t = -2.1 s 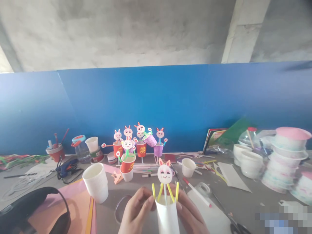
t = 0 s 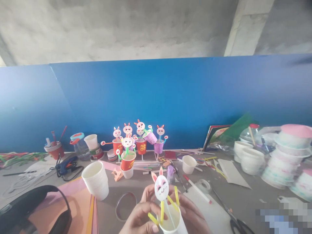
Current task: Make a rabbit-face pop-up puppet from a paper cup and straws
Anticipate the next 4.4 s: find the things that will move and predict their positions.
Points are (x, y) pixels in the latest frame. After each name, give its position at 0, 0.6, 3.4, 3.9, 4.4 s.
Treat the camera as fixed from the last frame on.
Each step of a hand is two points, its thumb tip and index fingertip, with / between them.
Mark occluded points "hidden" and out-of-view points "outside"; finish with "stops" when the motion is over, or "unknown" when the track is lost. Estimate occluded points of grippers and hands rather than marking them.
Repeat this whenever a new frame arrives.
white paper cup rabbit puppet with yellow straw arms: (168, 215) (168, 211) (166, 220) (166, 222) (165, 224)
left hand: (158, 230)/(165, 222) (155, 222)/(157, 218) (148, 218)/(153, 220) (150, 224)/(154, 225) (152, 229)/(154, 206)
right hand: (179, 208)/(168, 199) (180, 208)/(166, 192) unknown

